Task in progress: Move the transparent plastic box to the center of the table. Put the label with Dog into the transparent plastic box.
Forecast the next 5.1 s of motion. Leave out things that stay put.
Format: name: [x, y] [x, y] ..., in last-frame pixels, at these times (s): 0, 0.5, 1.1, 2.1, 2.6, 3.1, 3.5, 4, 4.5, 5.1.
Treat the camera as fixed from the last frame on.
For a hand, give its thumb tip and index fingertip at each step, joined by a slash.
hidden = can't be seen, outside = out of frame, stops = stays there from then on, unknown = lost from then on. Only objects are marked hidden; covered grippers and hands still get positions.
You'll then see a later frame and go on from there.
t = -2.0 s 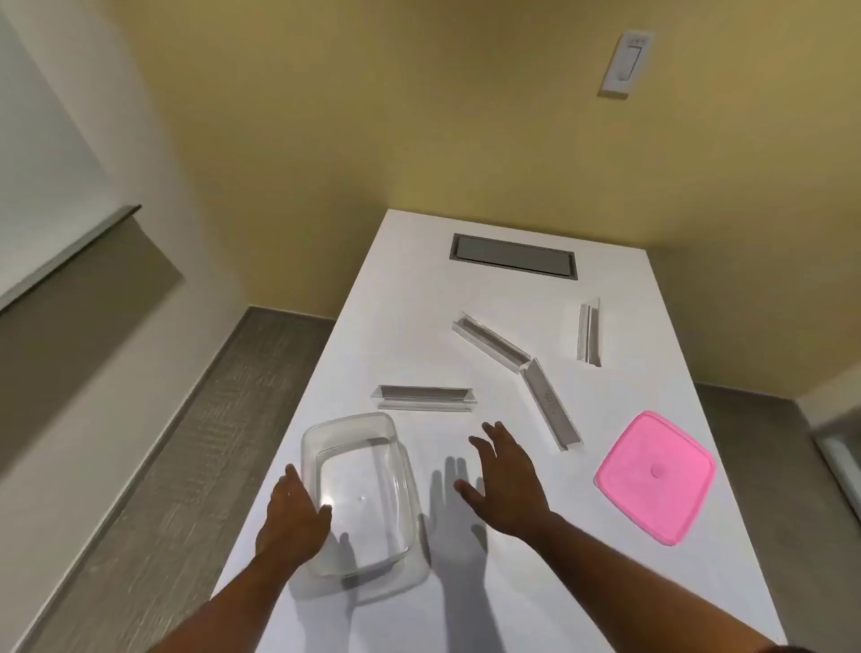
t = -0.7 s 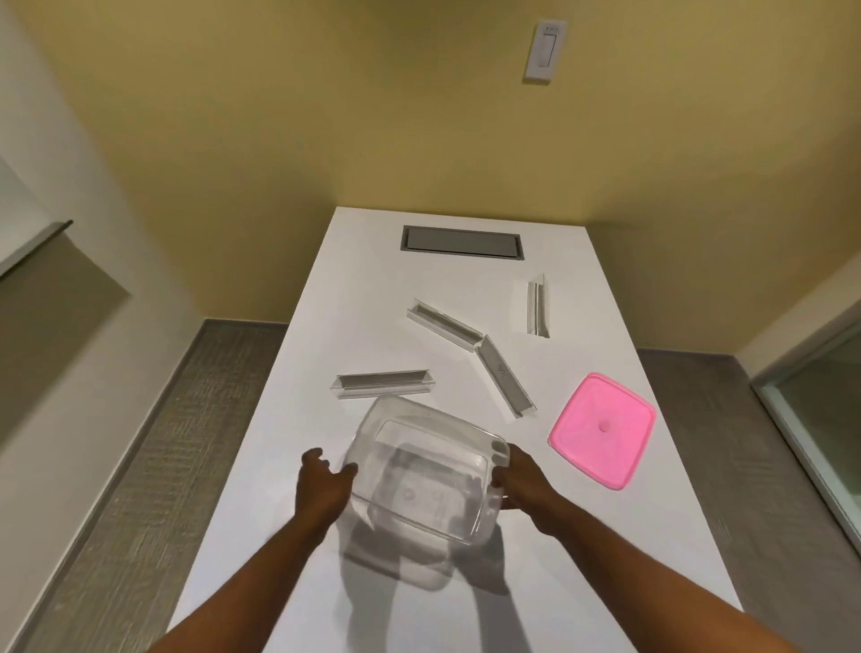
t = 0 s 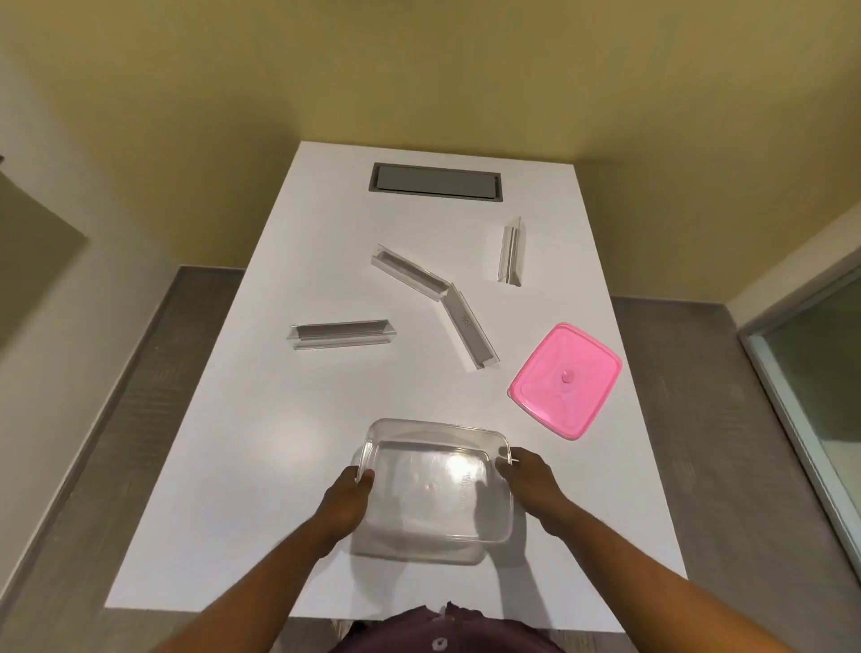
Dog label in clear holder: [470, 327] [470, 327] [470, 327] [465, 329] [452, 326] [431, 353] [433, 421] [441, 454] [433, 471] [432, 472]
left hand: [368, 469]/[370, 475] [369, 479]/[368, 480] [361, 404]/[356, 417] [437, 337]/[429, 341] [441, 347]/[424, 342] [402, 380]/[410, 371] [384, 423]/[400, 410] [398, 470]/[403, 436] [381, 482]/[395, 450] [369, 466]/[380, 461]
right hand: [502, 460]/[498, 473] [496, 463]/[493, 461] [491, 398]/[497, 417] [493, 358]/[486, 354] [456, 377]/[451, 369] [444, 386]/[447, 377] [465, 401]/[481, 366] [480, 457]/[488, 428] [474, 480]/[473, 450] [505, 486]/[492, 491]

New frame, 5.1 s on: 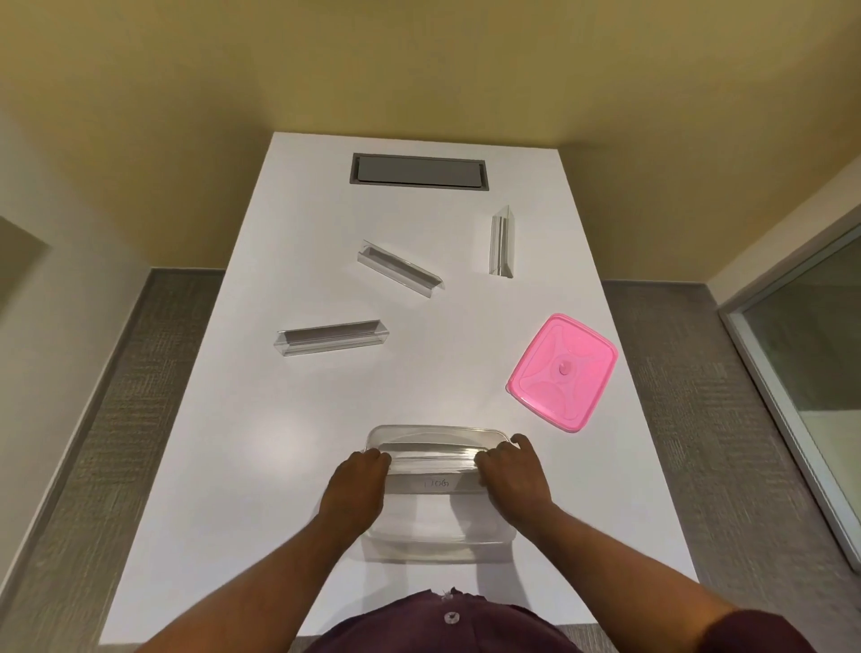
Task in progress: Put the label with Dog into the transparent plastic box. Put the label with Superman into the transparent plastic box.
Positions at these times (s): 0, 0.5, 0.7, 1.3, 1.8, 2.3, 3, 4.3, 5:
Superman label in clear holder: [332, 337] [332, 337] [332, 337] [332, 337] [332, 337] [338, 332] [374, 334] [408, 377] [436, 467]
left hand: [371, 476]/[382, 469] [380, 492]/[392, 454] [381, 492]/[393, 453] [362, 429]/[367, 430] [287, 358]/[289, 361] [287, 311]/[289, 332] [314, 335]/[309, 322] [397, 385]/[395, 378] [405, 472]/[412, 439]
right hand: [512, 486]/[499, 491] [499, 475]/[483, 469] [491, 476]/[481, 469] [458, 410]/[465, 428] [393, 346]/[406, 361] [369, 307]/[374, 315] [422, 342]/[434, 332] [455, 391]/[473, 357] [463, 471]/[455, 436]

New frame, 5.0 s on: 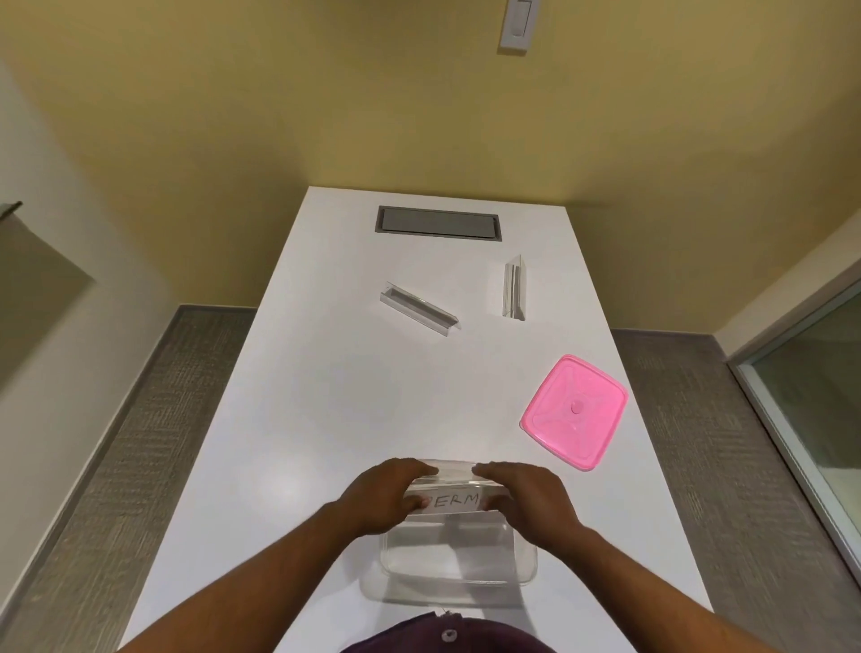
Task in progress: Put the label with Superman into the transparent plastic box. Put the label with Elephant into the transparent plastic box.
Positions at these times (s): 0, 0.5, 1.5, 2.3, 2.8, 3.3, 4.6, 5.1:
Elephant label in clear holder: [420, 308] [420, 308] [420, 308] [420, 308] [420, 308] [421, 306] [415, 330] [431, 380]
left hand: [425, 497]/[431, 467] [399, 497]/[429, 475] [396, 511]/[425, 472] [393, 425]/[404, 422] [383, 343]/[383, 340] [405, 286]/[387, 274] [436, 347]/[417, 346] [422, 406]/[428, 388]
right hand: [481, 498]/[473, 465] [488, 506]/[469, 480] [497, 513]/[484, 495] [468, 430]/[468, 426] [466, 344]/[461, 343] [453, 318]/[462, 317] [456, 377]/[460, 367] [460, 410]/[476, 392]

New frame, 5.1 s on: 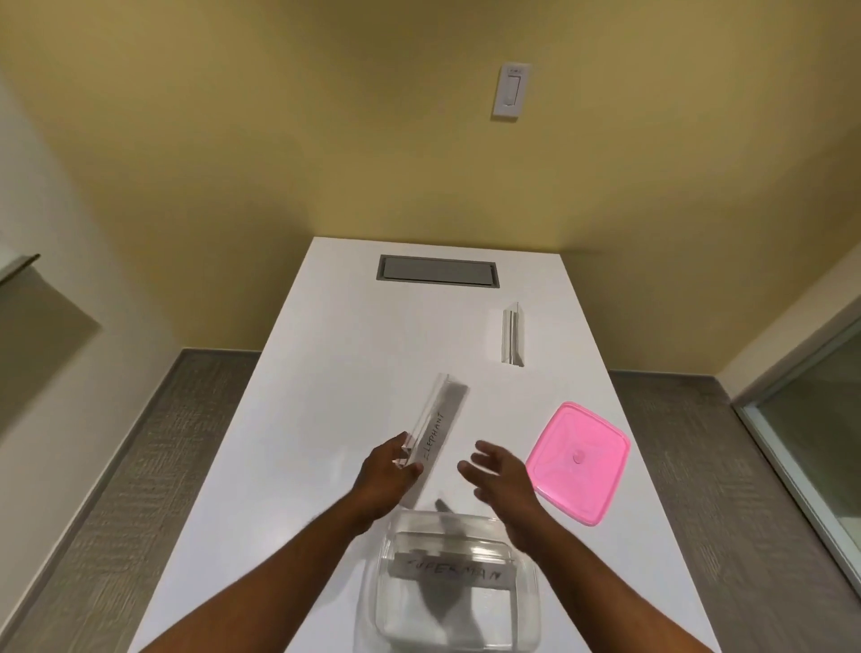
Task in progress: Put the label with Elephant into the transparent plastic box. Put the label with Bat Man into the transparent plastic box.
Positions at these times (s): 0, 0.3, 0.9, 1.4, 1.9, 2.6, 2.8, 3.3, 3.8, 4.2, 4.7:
Elephant label in clear holder: [430, 434] [452, 493] [458, 582] [453, 611] [453, 618] [447, 621] stops
Bat Man label in clear holder: [513, 335] [513, 335] [513, 335] [513, 335] [513, 335] [513, 335] [513, 335] [513, 335] [510, 329] [502, 337] [464, 361]
left hand: [421, 461]/[427, 442] [419, 510]/[419, 476] [424, 579]/[435, 547] [407, 603]/[422, 592] [410, 604]/[430, 584] [444, 538]/[444, 545] [438, 466]/[441, 468] [413, 448]/[392, 413] [419, 459]/[393, 415] [420, 457]/[393, 415] [429, 381]/[416, 376]
right hand: [460, 465]/[476, 445] [481, 497]/[479, 440] [506, 581]/[482, 557] [488, 606]/[475, 583] [497, 610]/[477, 592] [477, 532]/[484, 541] [488, 471]/[493, 482] [507, 382]/[508, 390] [501, 347]/[519, 353] [516, 361]/[518, 365] [501, 392]/[491, 382]

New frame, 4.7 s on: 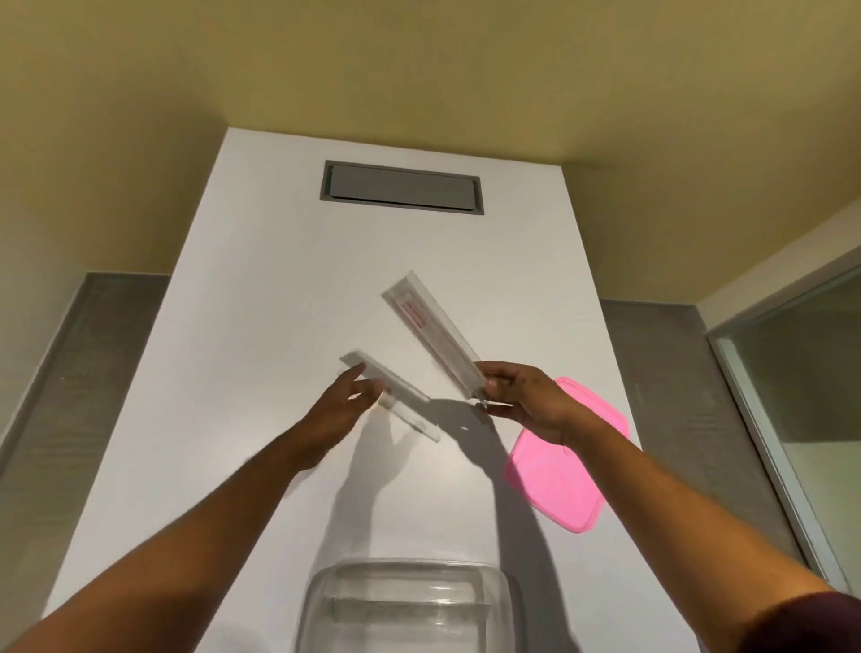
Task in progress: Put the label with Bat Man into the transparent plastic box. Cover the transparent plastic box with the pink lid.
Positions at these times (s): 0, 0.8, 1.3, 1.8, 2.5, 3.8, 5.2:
Bat Man label in clear holder: [436, 335] [411, 426] [394, 509] [425, 567] [410, 651] outside outside
left hand: [386, 385]/[370, 363] [415, 486]/[387, 456] [404, 544]/[406, 500] [377, 611]/[378, 556] outside/[367, 635] outside/[364, 652] [526, 464]/[520, 481]
right hand: [485, 388]/[472, 371] [468, 449]/[449, 437] [436, 537]/[434, 517] [483, 595]/[481, 570] outside/[447, 631] outside/[443, 648] [623, 437]/[629, 419]

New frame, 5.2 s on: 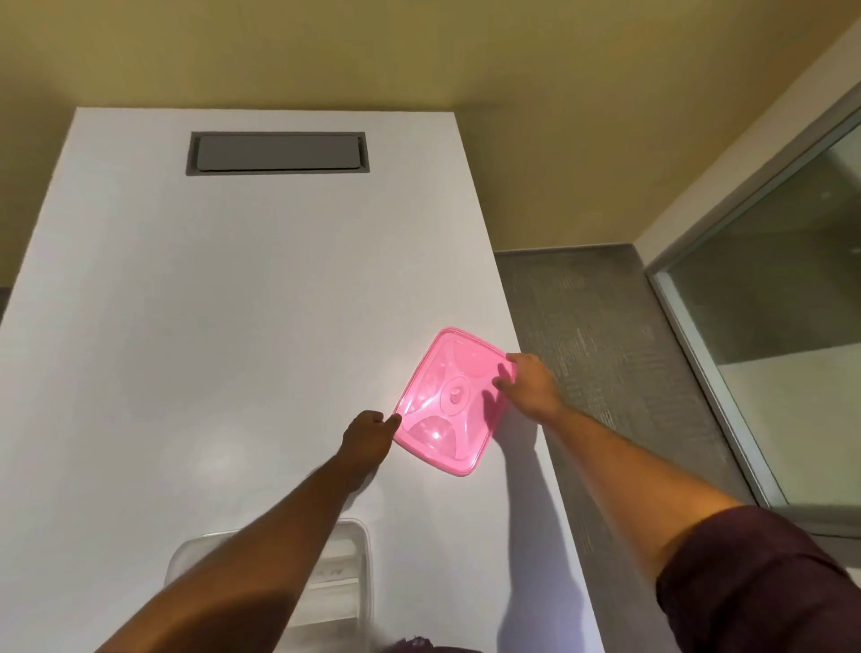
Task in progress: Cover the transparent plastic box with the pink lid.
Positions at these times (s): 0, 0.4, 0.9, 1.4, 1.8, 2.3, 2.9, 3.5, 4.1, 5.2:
pink plastic lid: [453, 400] [453, 393] [442, 395] [353, 426] [258, 477] [213, 615] outside [244, 648] [242, 642] [248, 632]
left hand: [397, 417]/[394, 434] [398, 431]/[402, 433] [408, 439]/[411, 446] [344, 412]/[353, 428] [183, 443]/[184, 437] [125, 524]/[143, 531] [159, 575]/[166, 563] [175, 554]/[177, 551] [169, 553]/[166, 575] [163, 553]/[171, 576]
right hand: [496, 378]/[508, 360] [494, 382]/[504, 365] [429, 438]/[437, 418] [405, 436]/[397, 427] [366, 445]/[364, 432] [341, 514]/[335, 491] [363, 563]/[366, 545] [369, 565]/[370, 546] [365, 563]/[369, 541] [370, 547]/[370, 560]

